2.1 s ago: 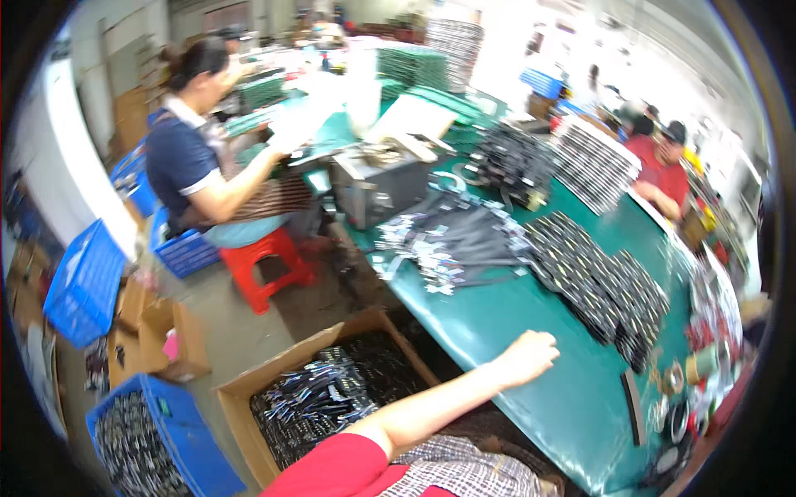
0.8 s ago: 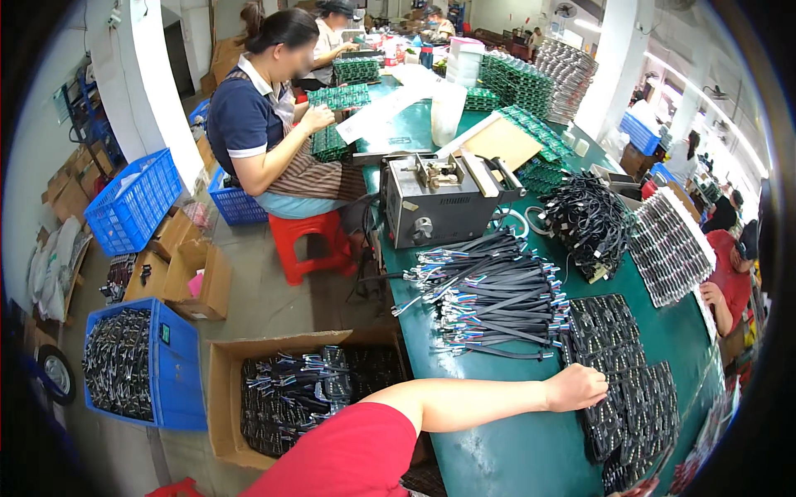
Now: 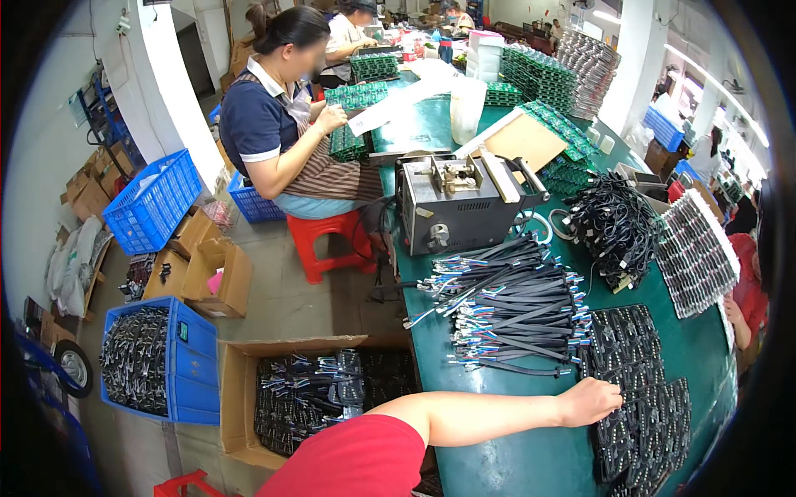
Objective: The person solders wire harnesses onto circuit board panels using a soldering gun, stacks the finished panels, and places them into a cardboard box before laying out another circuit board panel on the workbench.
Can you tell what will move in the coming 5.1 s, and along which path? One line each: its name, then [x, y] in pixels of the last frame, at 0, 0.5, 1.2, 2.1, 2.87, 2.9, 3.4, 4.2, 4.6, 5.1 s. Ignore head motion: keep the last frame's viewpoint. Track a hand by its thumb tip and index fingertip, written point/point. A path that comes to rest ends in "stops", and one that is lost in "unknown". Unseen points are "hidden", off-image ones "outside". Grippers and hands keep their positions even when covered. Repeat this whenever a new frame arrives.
red soldering gun: hidden hidden [631, 381] [561, 351] stops
thin tan strip: hidden hidden hidden hidden hidden hidden [414, 142] [440, 113] [411, 116] [418, 111]

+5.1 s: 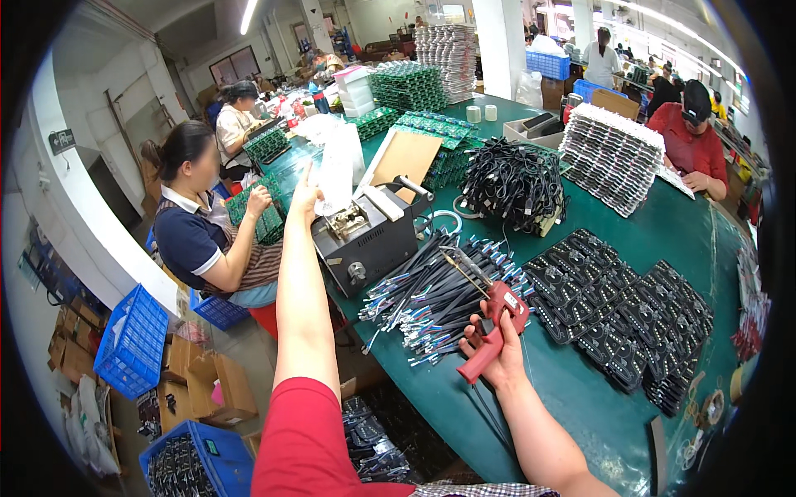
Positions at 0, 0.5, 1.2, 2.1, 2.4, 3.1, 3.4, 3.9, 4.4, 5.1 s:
left hand: [320, 198]/[317, 164] [320, 202]/[322, 182] [321, 204]/[317, 170] [319, 201]/[309, 165] stops

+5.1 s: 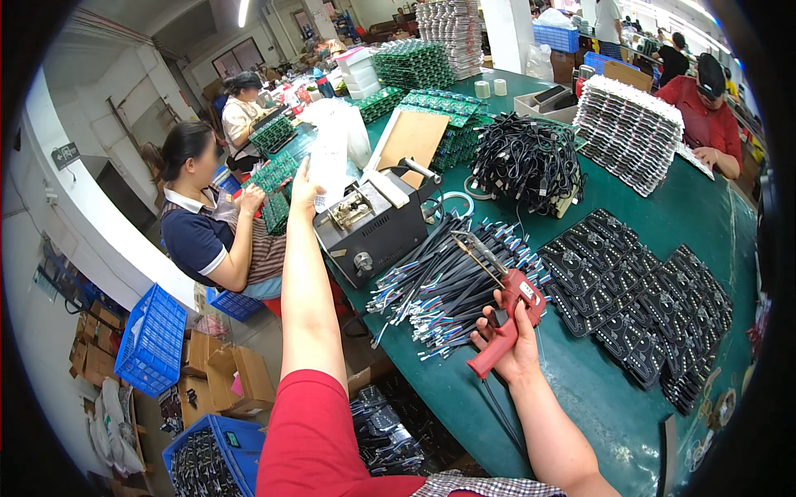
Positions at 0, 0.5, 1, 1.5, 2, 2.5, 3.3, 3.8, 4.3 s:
stack of black circuit board panels: [591, 265] [591, 265] [591, 265] [591, 265] [591, 265] [591, 265] [591, 265] [572, 260] [578, 261]
left hand: [322, 190]/[308, 157] [322, 191]/[306, 158] [322, 189]/[308, 160] [281, 210]/[278, 195] [605, 347]/[619, 341] [666, 371]/[684, 355] [611, 377]/[630, 333] [569, 229]/[546, 205] [580, 234]/[556, 228]

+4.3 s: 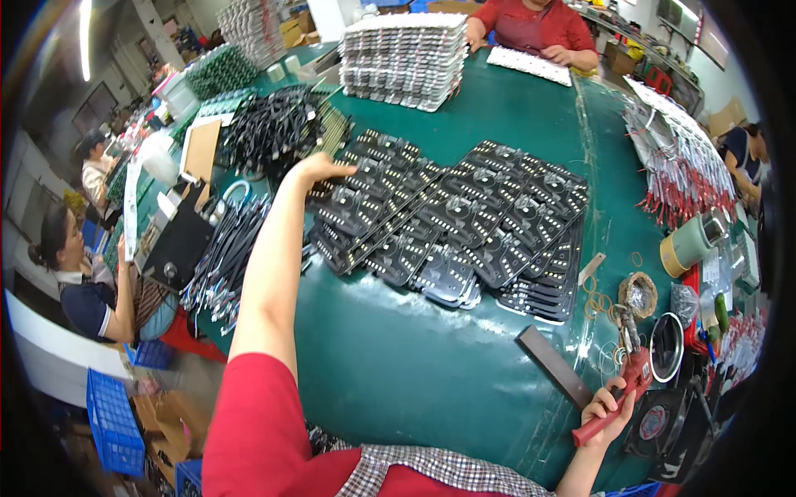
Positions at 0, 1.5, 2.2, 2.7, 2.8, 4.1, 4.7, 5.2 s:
red soldering gun: [636, 373] [634, 373] [632, 373] [632, 373] [632, 374] [630, 377] [635, 360] [652, 375]
stack of black circuit board panels: [369, 199] [360, 180] [359, 209] [364, 210] [364, 210] [462, 176] [480, 156] [374, 368]
left hand: [354, 174]/[335, 177] [348, 155]/[343, 164] [360, 191]/[332, 183] [362, 195]/[339, 193] [359, 193]/[344, 196] [454, 155]/[452, 160] [463, 145]/[461, 132] [376, 355]/[428, 341]
right hand: [632, 391]/[621, 368] [634, 390]/[624, 370] [632, 390]/[623, 369] [631, 390]/[621, 372] [631, 390]/[621, 373] [632, 394]/[622, 369] [643, 388]/[640, 369] [651, 387]/[652, 366]

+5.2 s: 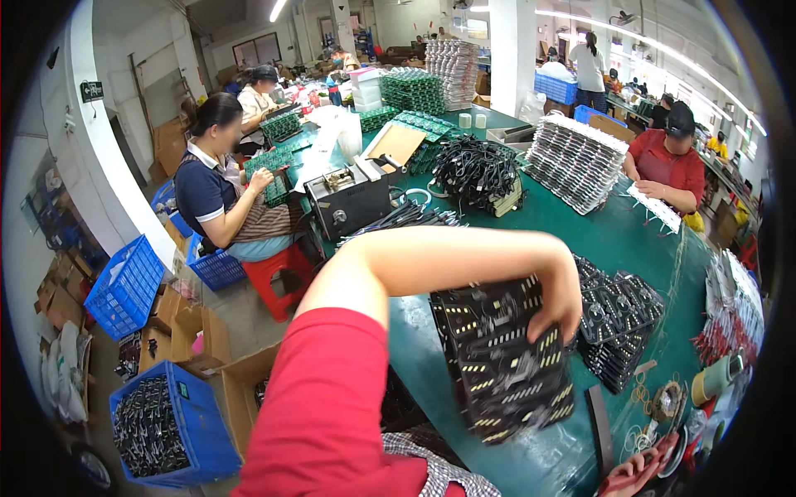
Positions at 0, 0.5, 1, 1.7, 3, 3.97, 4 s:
red soldering gun: [659, 455] [662, 455] [654, 451] [597, 453] [589, 479] [604, 455] [605, 459]
stack of black circuit board panels: [504, 358] [524, 456] [510, 457] [516, 448] [498, 445] [517, 423] [516, 423]
left hand: [523, 341]/[546, 354] [544, 452]/[541, 465] [445, 396]/[421, 405] [460, 451]/[459, 464] [472, 450]/[499, 414] [479, 412]/[499, 379] [478, 425]/[499, 389]
right hand: [656, 464]/[662, 448] [656, 464]/[663, 444] [659, 459]/[677, 429] [600, 464]/[592, 437] [585, 491]/[589, 464] [602, 466]/[602, 440] [603, 470]/[604, 444]

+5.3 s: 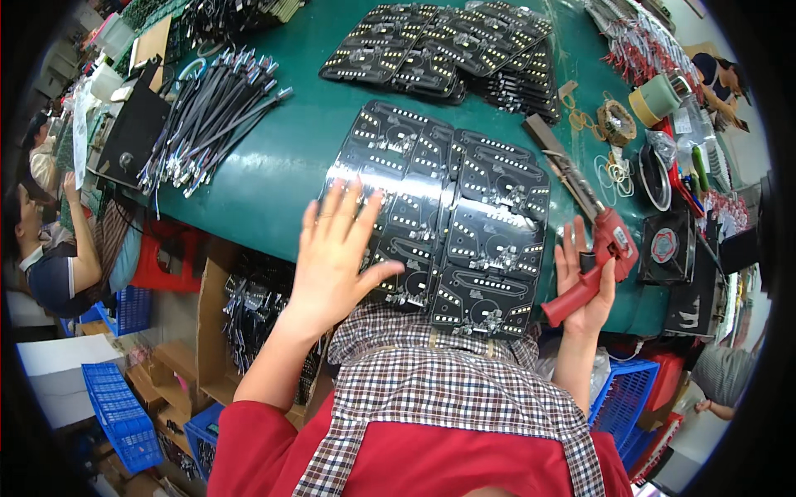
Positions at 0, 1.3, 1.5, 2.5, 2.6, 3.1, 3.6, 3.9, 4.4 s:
red soldering gun: [611, 244] [606, 256] [609, 269] [637, 202] [637, 206] [637, 228] [633, 230] [640, 242] [637, 289]
stack of black circuit board panels: [442, 220] [440, 219] [440, 221] [457, 224] [457, 224] [450, 227] [438, 230] [447, 229] [439, 229]
left hand: [389, 266]/[373, 194] [457, 339]/[473, 261] [454, 338]/[476, 266] [499, 273]/[502, 212] [502, 276]/[508, 215] [466, 234]/[460, 185] [484, 292]/[493, 233] [493, 338]/[506, 302] [444, 302]/[449, 323]
right hand: [615, 259]/[598, 223] [607, 274]/[590, 236] [610, 286]/[596, 247] [645, 212]/[615, 184] [645, 217]/[617, 189] [644, 245]/[622, 210] [641, 249]/[618, 216] [644, 264]/[625, 230] [641, 310]/[625, 275]

